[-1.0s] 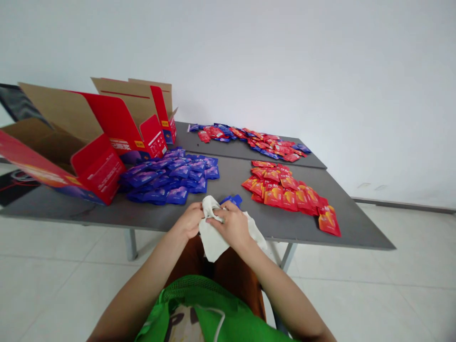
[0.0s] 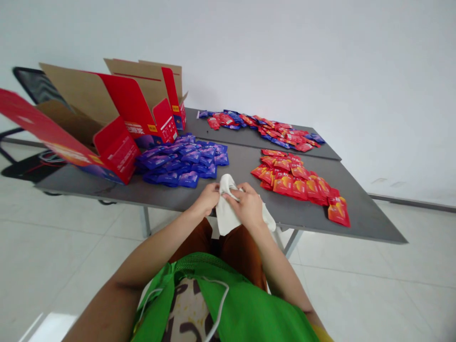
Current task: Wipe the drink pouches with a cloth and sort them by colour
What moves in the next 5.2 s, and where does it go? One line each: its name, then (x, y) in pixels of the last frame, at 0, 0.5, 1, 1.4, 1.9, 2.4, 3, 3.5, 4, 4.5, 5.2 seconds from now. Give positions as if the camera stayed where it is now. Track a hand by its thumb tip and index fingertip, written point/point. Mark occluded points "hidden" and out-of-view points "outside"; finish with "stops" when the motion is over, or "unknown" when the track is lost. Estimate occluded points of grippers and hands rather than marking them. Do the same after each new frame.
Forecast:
white cloth: (231, 207) (243, 203) (256, 186) (223, 200) (248, 195) (227, 204) (218, 206) (251, 195) (232, 201) (245, 202) (253, 209)
blue drink pouch: (226, 201) (225, 204) (227, 181) (244, 186) (224, 196) (212, 192) (238, 188) (225, 195) (214, 198) (223, 192) (173, 145)
left hand: (225, 196)/(227, 188) (227, 199)/(225, 188) (219, 190)/(213, 173) (233, 221)/(232, 212) (224, 226)/(229, 213) (218, 220)/(213, 208) (220, 224)/(211, 213) (216, 221)/(218, 212) (215, 219)/(215, 211) (219, 197)/(216, 185) (165, 151)/(158, 148)
right hand: (227, 193)/(229, 193) (237, 189)/(241, 193) (263, 174)/(260, 173) (217, 198)/(218, 179) (245, 187)/(248, 186) (217, 195)/(220, 194) (207, 198)/(209, 197) (246, 185)/(249, 184) (223, 189)/(227, 189) (244, 191)/(245, 190) (246, 192)/(249, 190)

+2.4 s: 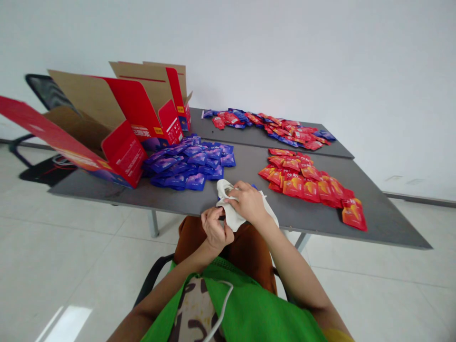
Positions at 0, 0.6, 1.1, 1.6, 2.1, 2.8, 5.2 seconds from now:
white cloth: (235, 207) (226, 209) (259, 197) (240, 204) (253, 205) (262, 212) (253, 198)
blue drink pouch: (220, 195) (245, 189) (233, 198) (222, 201) (231, 195) (180, 147) hidden
left hand: (226, 223)/(221, 211) (228, 227)/(219, 215) (225, 224)/(226, 215) (224, 223)/(224, 215) (227, 199)/(224, 188) (172, 153)/(165, 150) (230, 115)/(227, 116)
right hand: (225, 198)/(228, 197) (215, 201)/(217, 200) (255, 186)/(258, 186) (231, 192)/(235, 191) (252, 193)/(254, 191) (255, 195)/(257, 192) (249, 198)/(249, 193)

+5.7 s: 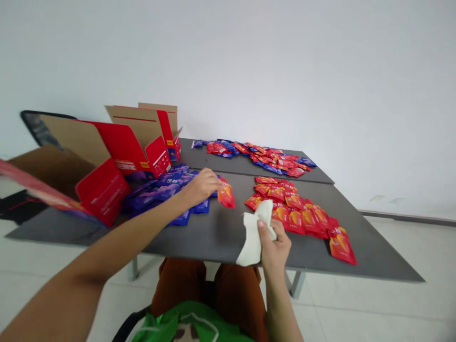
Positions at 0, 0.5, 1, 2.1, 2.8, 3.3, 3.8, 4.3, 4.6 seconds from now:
white cloth: (255, 234) (225, 252) (229, 234) (228, 248) (221, 261) (231, 217) (235, 223) (247, 239) (228, 242)
red drink pouch: (225, 194) (217, 224) (215, 236) (223, 221) (222, 222) (223, 236) (220, 234) (226, 222) (215, 215)
left hand: (222, 190)/(225, 192) (216, 237)/(220, 235) (218, 240)/(222, 235) (217, 243)/(217, 238) (212, 242)/(215, 234) (220, 247)/(219, 232) (219, 250)/(217, 234) (221, 233)/(222, 226) (211, 224)/(217, 216)
right hand: (261, 224)/(260, 225) (221, 235)/(228, 224) (221, 226)/(227, 219) (219, 246)/(221, 242) (211, 251)/(216, 250) (227, 210)/(233, 206) (229, 215)/(234, 216) (248, 230)/(247, 227) (226, 234)/(226, 233)

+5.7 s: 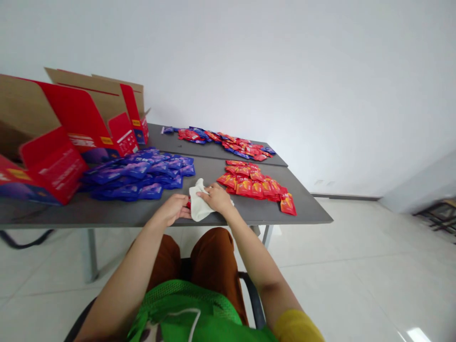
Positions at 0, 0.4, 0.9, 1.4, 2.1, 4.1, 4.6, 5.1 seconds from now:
white cloth: (202, 202) (191, 205) (208, 203) (197, 205) (209, 208) (210, 206) (188, 201) (199, 199)
red drink pouch: (188, 203) (177, 205) (186, 196) (227, 144) (257, 171) hidden hidden hidden
left hand: (192, 199)/(196, 201) (191, 197)/(193, 198) (178, 193)/(184, 195) (222, 135)/(219, 144) (258, 165)/(250, 169) (199, 124)/(196, 117) unknown
right hand: (197, 193)/(202, 193) (187, 196)/(188, 192) (206, 193)/(212, 195) (194, 196)/(198, 196) (209, 197)/(213, 197) (212, 196)/(212, 194) (192, 188)/(192, 193) (194, 189)/(199, 191)

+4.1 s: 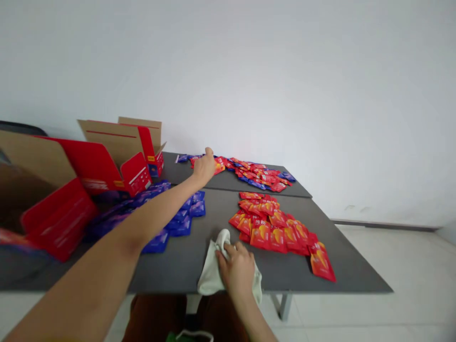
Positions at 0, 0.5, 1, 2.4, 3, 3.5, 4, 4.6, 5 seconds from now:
white cloth: (219, 268) (192, 265) (207, 254) (198, 269) (194, 267) (198, 263) (218, 265) (204, 257) (210, 268)
red drink pouch: (216, 166) hidden hidden (175, 271) (177, 269) (179, 267) (192, 261) (185, 272) (186, 270)
right hand: (222, 252)/(222, 248) (198, 249)/(198, 251) (202, 241)/(207, 241) (188, 255)/(194, 251) (175, 278)/(183, 255) (191, 259)/(194, 251) (206, 254)/(212, 249) (205, 252)/(205, 239) (199, 262)/(207, 248)

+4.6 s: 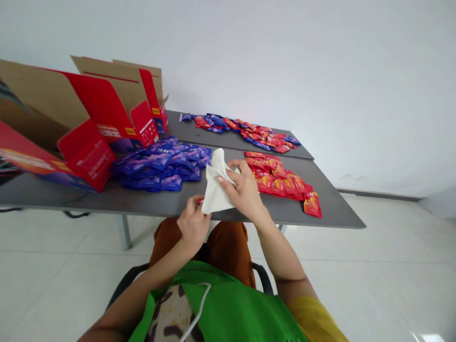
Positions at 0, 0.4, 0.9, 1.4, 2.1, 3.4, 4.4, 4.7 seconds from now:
white cloth: (219, 185) (221, 202) (202, 205) (229, 199) (234, 201) (245, 204) (218, 205) (216, 203)
red drink pouch: (202, 202) (202, 201) (231, 194) (209, 201) (213, 201) (219, 200) (192, 164) (236, 143)
left hand: (207, 209)/(208, 203) (204, 216)/(214, 208) (206, 214)/(216, 201) (194, 219)/(207, 209) (196, 222)/(206, 209) (189, 221)/(204, 207) (174, 159)/(181, 163) (230, 148)/(229, 142)
right hand: (220, 179)/(219, 174) (212, 197)/(217, 189) (201, 202)/(205, 201) (227, 189)/(235, 193) (232, 194)/(236, 196) (243, 198)/(248, 199) (215, 199)/(219, 198) (215, 200)/(220, 199)

